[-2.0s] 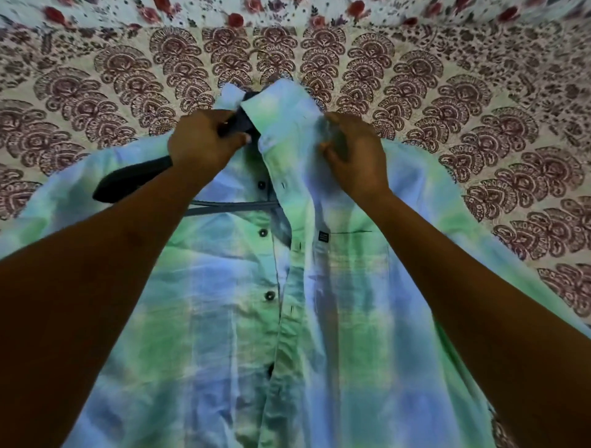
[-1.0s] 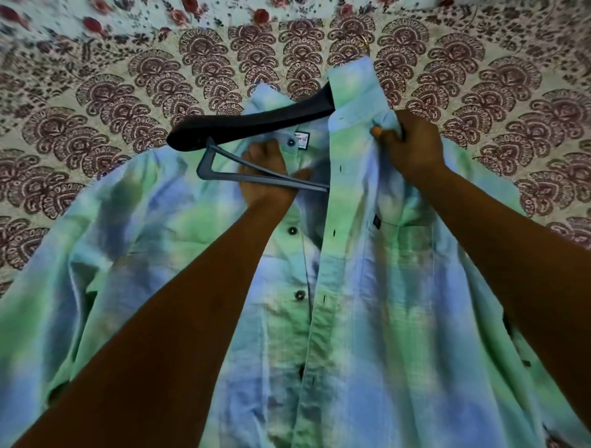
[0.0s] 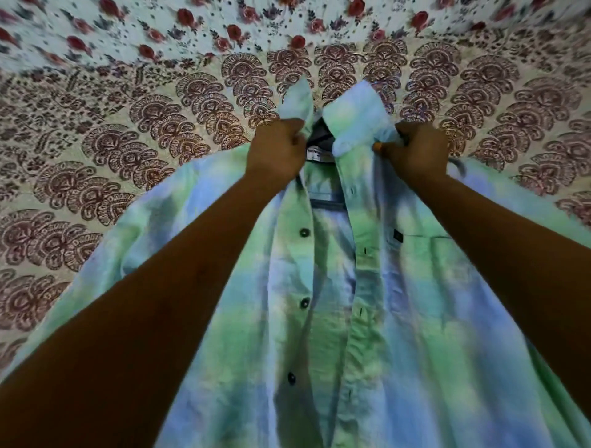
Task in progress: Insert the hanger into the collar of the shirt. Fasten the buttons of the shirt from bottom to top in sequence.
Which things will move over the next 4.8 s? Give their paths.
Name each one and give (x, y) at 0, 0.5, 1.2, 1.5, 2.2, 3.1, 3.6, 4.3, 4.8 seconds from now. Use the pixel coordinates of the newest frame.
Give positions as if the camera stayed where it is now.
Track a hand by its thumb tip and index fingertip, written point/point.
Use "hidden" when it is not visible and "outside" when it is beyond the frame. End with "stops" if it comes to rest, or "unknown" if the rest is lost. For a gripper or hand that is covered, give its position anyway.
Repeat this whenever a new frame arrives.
green and blue plaid shirt: (323, 309) (336, 301) (339, 339) (332, 355) (332, 389) outside outside (334, 441) (336, 447)
left hand: (296, 134)/(296, 138) (324, 184)/(327, 178) (305, 267)/(312, 262) (323, 408)/(315, 393) outside outside outside outside outside
right hand: (374, 139)/(386, 137) (363, 179)/(364, 175) (355, 274)/(349, 260) (330, 442)/(352, 412) outside outside outside outside outside

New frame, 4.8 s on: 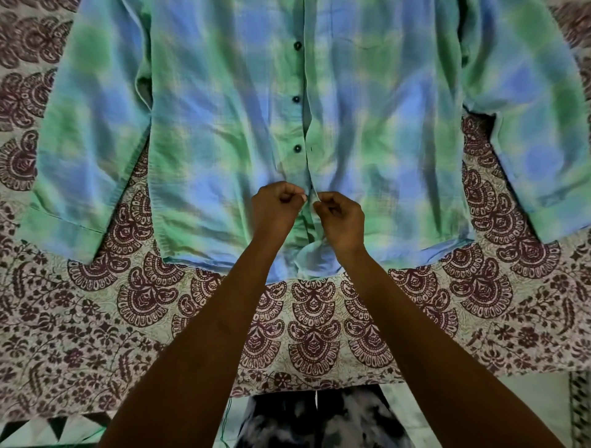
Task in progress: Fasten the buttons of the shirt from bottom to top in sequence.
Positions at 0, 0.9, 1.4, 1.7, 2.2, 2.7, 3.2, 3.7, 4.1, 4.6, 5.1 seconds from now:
green and blue plaid shirt: (307, 88) (305, 98) (306, 96) (307, 97) (306, 99) (310, 102) (308, 91) stops
left hand: (302, 197)/(305, 195) (304, 197)/(307, 194) (299, 197)/(303, 194) (302, 199)/(313, 196) (305, 193)/(306, 191) (304, 193)/(305, 192) (289, 182)/(296, 167) (284, 153)/(296, 143) (296, 152)/(302, 151) (304, 150)/(308, 146) (295, 152)/(300, 145)
right hand: (318, 206)/(316, 200) (313, 203)/(312, 198) (310, 200)/(307, 198) (310, 202)/(308, 201) (310, 198)/(308, 196) (316, 202)/(310, 200) (323, 186)/(323, 187) (312, 153)/(319, 144) (317, 159)/(323, 156) (314, 159)/(313, 153) (308, 158)/(312, 153)

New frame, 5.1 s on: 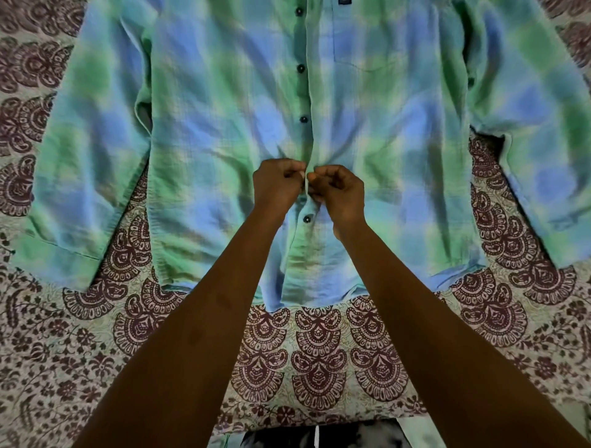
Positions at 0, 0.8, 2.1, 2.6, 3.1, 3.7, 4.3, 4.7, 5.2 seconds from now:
green and blue plaid shirt: (310, 115) (311, 118) (305, 120) (309, 115) (306, 110) (307, 110) (313, 105) stops
left hand: (298, 176)/(303, 168) (313, 165)/(312, 171) (298, 164)/(299, 165) (305, 171)/(305, 167) (286, 127)/(292, 121) (297, 117)/(306, 119) (306, 123)/(311, 118) (300, 128)/(308, 119) (307, 118)/(305, 114)
right hand: (311, 181)/(315, 177) (317, 181)/(312, 181) (312, 174)/(309, 171) (312, 176)/(312, 178) (301, 147)/(319, 134) (315, 128)/(317, 127) (317, 127)/(312, 125) (310, 131)/(311, 128) (316, 120)/(314, 124)

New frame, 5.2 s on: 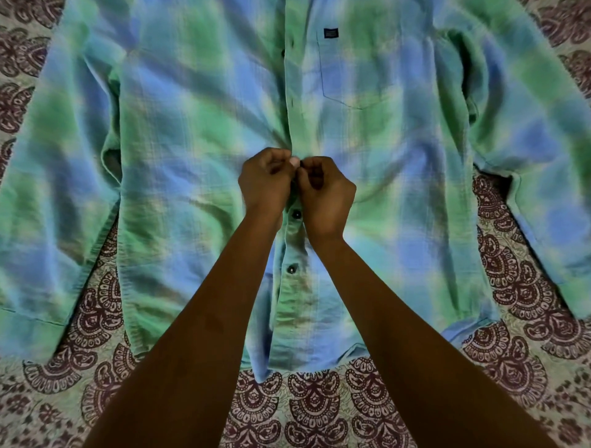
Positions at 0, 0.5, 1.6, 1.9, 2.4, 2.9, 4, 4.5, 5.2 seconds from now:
green and blue plaid shirt: (295, 146) (294, 145) (292, 149) (291, 164) (293, 152) stops
left hand: (294, 161)/(292, 157) (290, 162)/(290, 157) (271, 106)/(284, 100) (265, 109)/(278, 102) (277, 108)/(288, 109) (292, 106)/(299, 101) (294, 100)/(294, 101) (286, 104)/(288, 97) (280, 94)/(283, 94)
right hand: (304, 165)/(302, 170) (308, 158)/(305, 166) (309, 111)/(309, 109) (275, 119)/(293, 104) (303, 113)/(299, 112) (305, 117)/(295, 107) (293, 107)/(297, 107) (298, 103)/(295, 110) (295, 102)/(296, 106)

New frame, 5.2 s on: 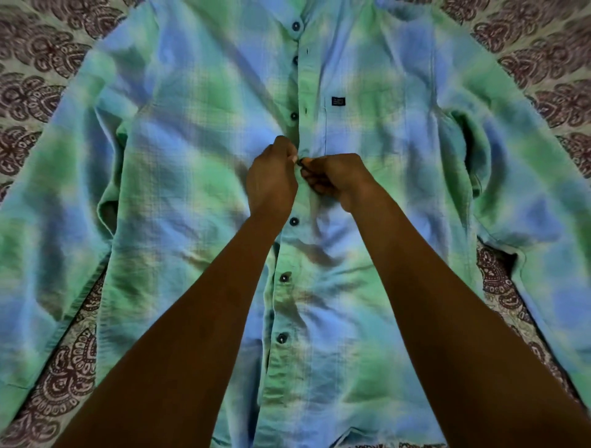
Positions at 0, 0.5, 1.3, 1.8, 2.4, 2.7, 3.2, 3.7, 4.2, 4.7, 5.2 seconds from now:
green and blue plaid shirt: (295, 212) (295, 207) (296, 206) (296, 207) (295, 204) (295, 205) (297, 205) (297, 200) (300, 181) stops
left hand: (285, 156)/(288, 156) (274, 117)/(290, 110) (293, 117)/(299, 109) (293, 118)/(301, 110) (298, 112)/(297, 112) (294, 111)/(292, 107) (295, 115)/(296, 109) (287, 107)/(286, 103) (278, 58)/(293, 49) (294, 53)/(301, 53) (300, 59)/(304, 62)
right hand: (300, 164)/(301, 169) (282, 131)/(314, 114) (302, 126)/(303, 118) (315, 121)/(304, 117) (297, 121)/(304, 116) (296, 118)/(301, 112) (310, 104)/(306, 107) (307, 105)/(306, 108) (311, 47)/(319, 35) (319, 50)/(317, 55) (311, 68)/(310, 66)

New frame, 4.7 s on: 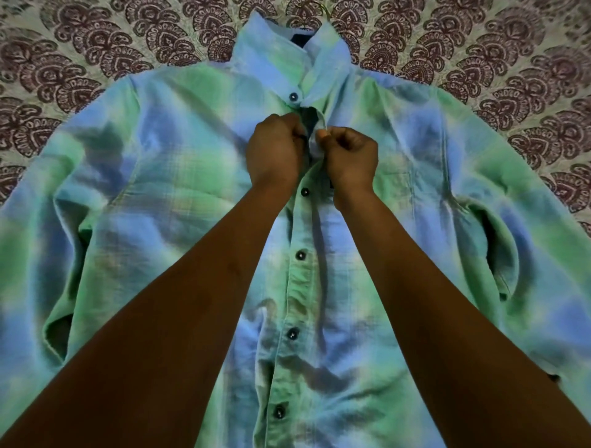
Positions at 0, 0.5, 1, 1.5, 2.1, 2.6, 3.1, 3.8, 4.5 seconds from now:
green and blue plaid shirt: (300, 268) (300, 269) (299, 269) (299, 269) (298, 268) (298, 270) (299, 259) stops
left hand: (290, 133)/(298, 131) (296, 138)/(301, 140) (297, 143)/(300, 140) (302, 140)/(301, 140) (292, 138)/(291, 133) (284, 146)/(279, 137) (278, 94)/(292, 90) (286, 90)/(282, 97) (293, 98)/(293, 101)
right hand: (318, 131)/(316, 137) (308, 147)/(308, 144) (311, 148)/(308, 144) (298, 147)/(303, 147) (299, 143)/(300, 144) (304, 132)/(302, 146) (303, 110)/(314, 110) (316, 90)/(320, 99) (303, 114)/(309, 106)

